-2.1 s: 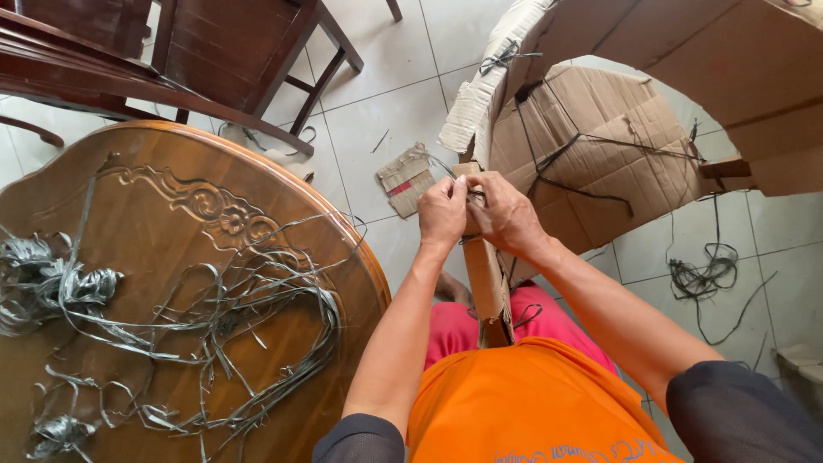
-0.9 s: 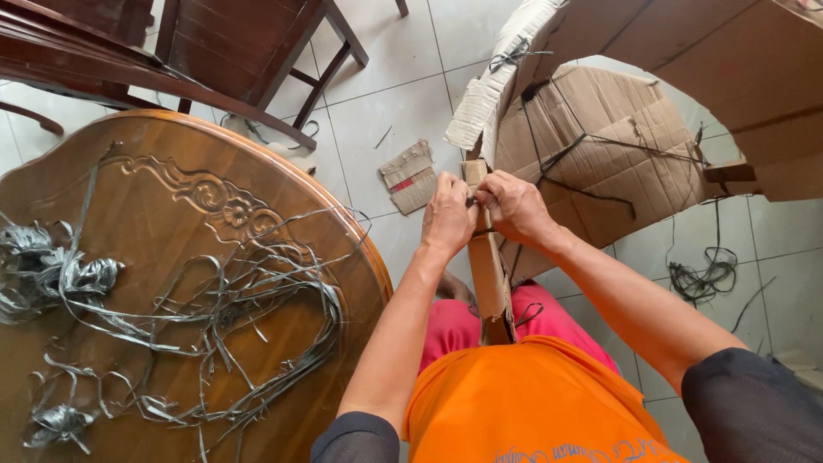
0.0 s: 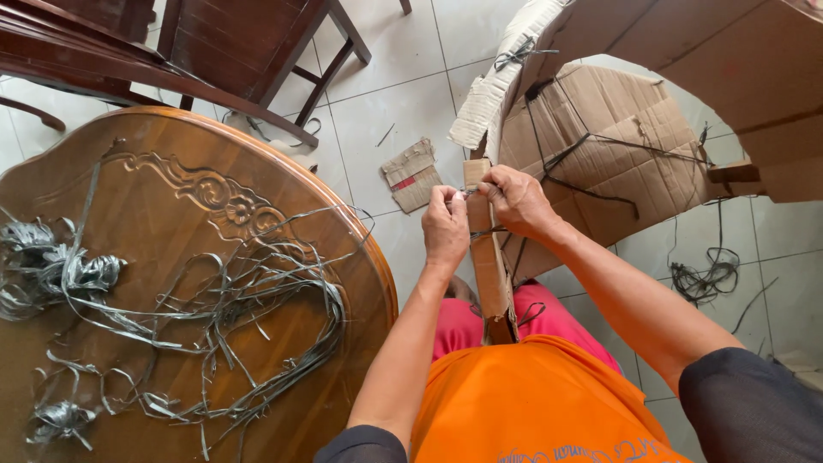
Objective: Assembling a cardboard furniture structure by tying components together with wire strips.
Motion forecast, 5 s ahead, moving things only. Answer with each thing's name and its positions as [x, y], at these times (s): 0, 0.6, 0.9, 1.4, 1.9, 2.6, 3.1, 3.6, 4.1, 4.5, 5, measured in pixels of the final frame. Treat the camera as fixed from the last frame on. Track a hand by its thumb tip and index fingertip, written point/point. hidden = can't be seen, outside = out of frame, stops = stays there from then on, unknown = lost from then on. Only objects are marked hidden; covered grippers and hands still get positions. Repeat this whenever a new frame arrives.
grey plastic tie strip: [471, 192] [469, 193] [473, 192] [466, 192] [466, 193] [465, 192] [492, 193] [480, 180] [480, 182] stops
left hand: [454, 196]/[456, 196] [456, 206]/[453, 180] [424, 206]/[436, 201] [429, 186]/[435, 196] [440, 198]/[431, 199] [455, 192]/[459, 191] [480, 177]/[481, 177] [480, 185]/[485, 186] [476, 177]/[479, 188] [468, 176]/[476, 188] [467, 172]/[471, 179]
right hand: [480, 186]/[486, 190] [483, 184]/[482, 181] [500, 182]/[507, 183] [497, 198]/[484, 186] [503, 208]/[482, 194] [499, 207]/[481, 194] [509, 199]/[514, 201] [481, 161]/[481, 155] [482, 189]/[481, 177] [481, 185]/[488, 187] [481, 191]/[482, 183]

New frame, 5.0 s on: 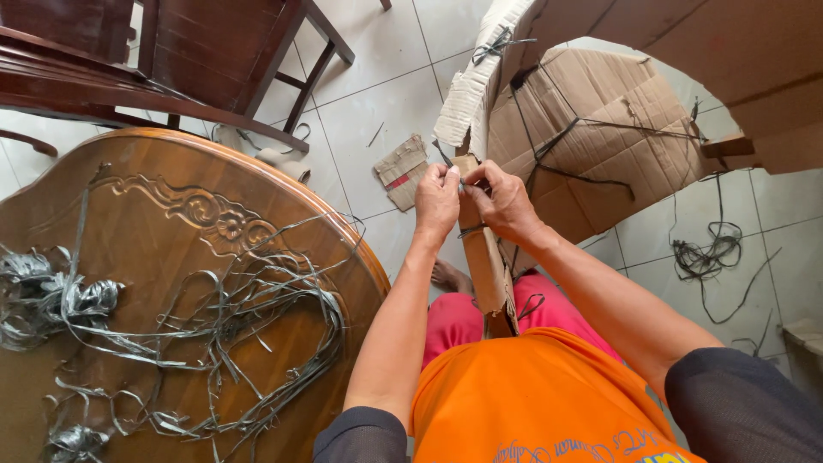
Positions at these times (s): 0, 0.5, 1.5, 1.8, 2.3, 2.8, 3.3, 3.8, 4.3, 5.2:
left hand: [453, 170]/[458, 177] [466, 189]/[444, 173] [461, 197]/[455, 187] [457, 196]/[457, 188] [460, 192]/[459, 186] [437, 179]/[448, 183] [435, 172]/[448, 182] [473, 182]/[480, 181] [463, 176]/[467, 180] [458, 192]/[444, 161]
right hand: [467, 188]/[467, 181] [470, 181]/[463, 179] [472, 186]/[470, 186] [471, 183]/[470, 182] [467, 186]/[470, 183] [503, 160]/[489, 165] [516, 160]/[504, 167] [467, 157]/[470, 161] [473, 178]/[468, 172] [463, 178]/[469, 173]

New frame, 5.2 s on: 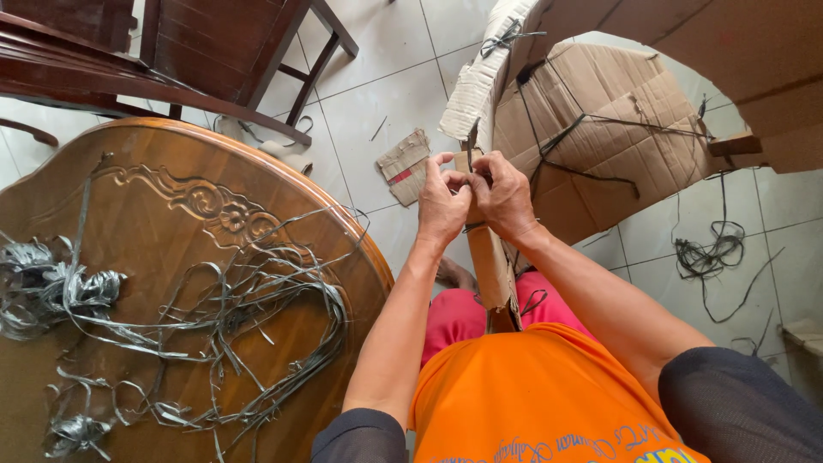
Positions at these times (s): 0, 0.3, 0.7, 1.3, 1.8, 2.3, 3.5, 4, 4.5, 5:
grey plastic tie strip: hidden hidden hidden hidden hidden hidden hidden [311, 288] [318, 269] [327, 267]
left hand: [465, 188]/[452, 157] [464, 188]/[450, 157] [458, 191]/[450, 162] [463, 186]/[467, 198] [461, 188]/[467, 191] [457, 187]/[462, 193] [356, 248]/[342, 244] [311, 294]/[309, 294] [309, 287]/[316, 283] [335, 278]/[339, 271]
right hand: [471, 174]/[477, 169] [472, 178]/[466, 175] [470, 180]/[478, 184] [472, 185]/[475, 188] [471, 189]/[471, 187] [501, 173]/[504, 166] [487, 177]/[477, 161] [432, 213]/[418, 208] [364, 243]/[350, 232] [358, 271]/[343, 253]

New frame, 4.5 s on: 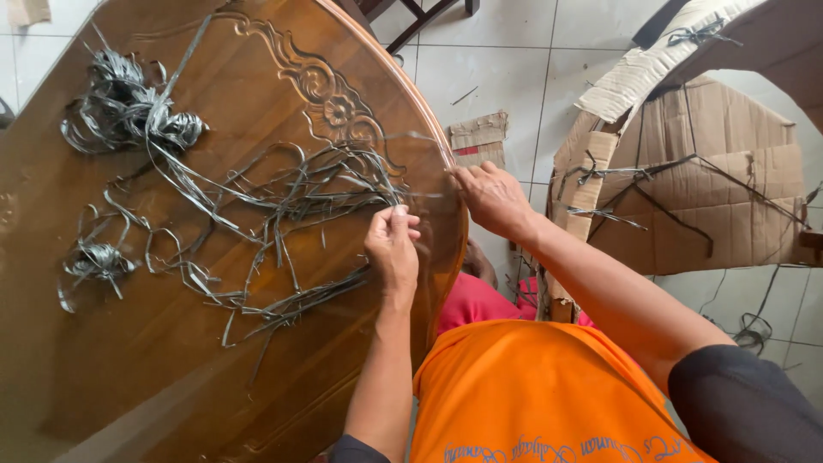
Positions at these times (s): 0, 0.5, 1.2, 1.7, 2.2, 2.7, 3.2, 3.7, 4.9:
grey plastic tie strip: [409, 197] [422, 197] [551, 221] [621, 252] [562, 267] [535, 290] [561, 308] [561, 305] [587, 255]
left hand: [399, 210]/[405, 209] [428, 211]/[432, 206] [534, 232]/[531, 240] [536, 255]/[536, 262] [525, 256]/[524, 255] [502, 252]/[504, 253] [532, 249]/[526, 249] [546, 227]/[550, 232] [565, 241]/[571, 246]
right hand: [459, 190]/[450, 174] [452, 213]/[441, 191] [582, 189]/[555, 193] [732, 242]/[708, 238] [613, 247]/[609, 245] [575, 251]/[566, 249] [556, 249]/[550, 240] [570, 240]/[566, 229] [612, 264]/[617, 273]

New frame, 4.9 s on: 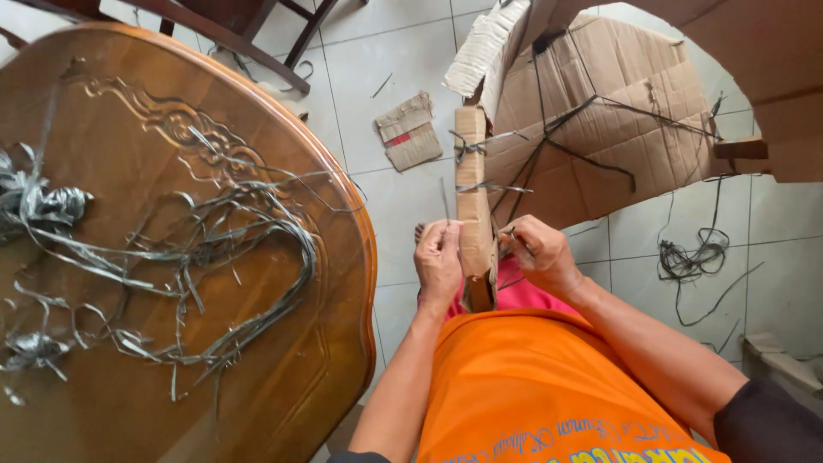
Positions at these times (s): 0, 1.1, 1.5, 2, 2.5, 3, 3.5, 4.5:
grey plastic tie strip: [478, 231] [471, 235] [472, 238] [472, 218] [483, 217] [476, 218] [466, 211] [461, 210]
left hand: [453, 223]/[462, 226] [468, 236]/[470, 233] [473, 253]/[472, 243] [440, 230]/[440, 238] [463, 211]/[468, 212] [476, 221]/[476, 219] [463, 210]/[464, 210] [467, 225]/[448, 206]
right hand: [503, 235]/[510, 242] [480, 240]/[487, 242] [477, 238]/[481, 242] [502, 215]/[501, 214] [518, 219]/[518, 226] [494, 198]/[475, 181] [478, 218]/[474, 215] [472, 215]/[470, 212]

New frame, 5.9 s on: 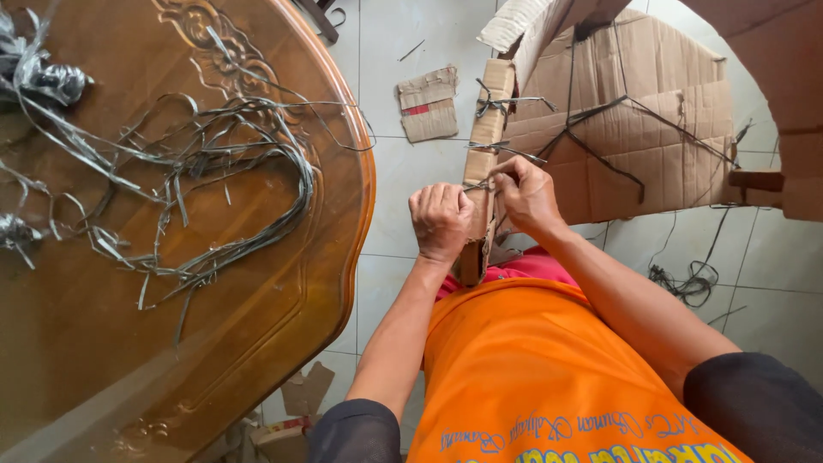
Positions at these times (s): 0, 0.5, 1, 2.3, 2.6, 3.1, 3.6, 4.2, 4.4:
grey plastic tie strip: hidden hidden [267, 235] [514, 199] [594, 174] [750, 88] [540, 72] [553, 56] [530, 64]
left hand: [458, 194]/[457, 195] [327, 217]/[315, 217] [301, 228]/[281, 226] [431, 224]/[436, 223] [479, 170]/[481, 173] [560, 149]/[564, 143] [519, 23]/[530, 36] [494, 6]/[501, 12] [484, 8]/[494, 17]
right hand: [496, 178]/[491, 171] [529, 170]/[522, 159] [473, 180]/[463, 174] [581, 173]/[556, 175] [692, 166]/[665, 165] [754, 61]/[731, 93] [548, 92]/[537, 120] [607, 92]/[611, 90] [578, 90]/[575, 87]

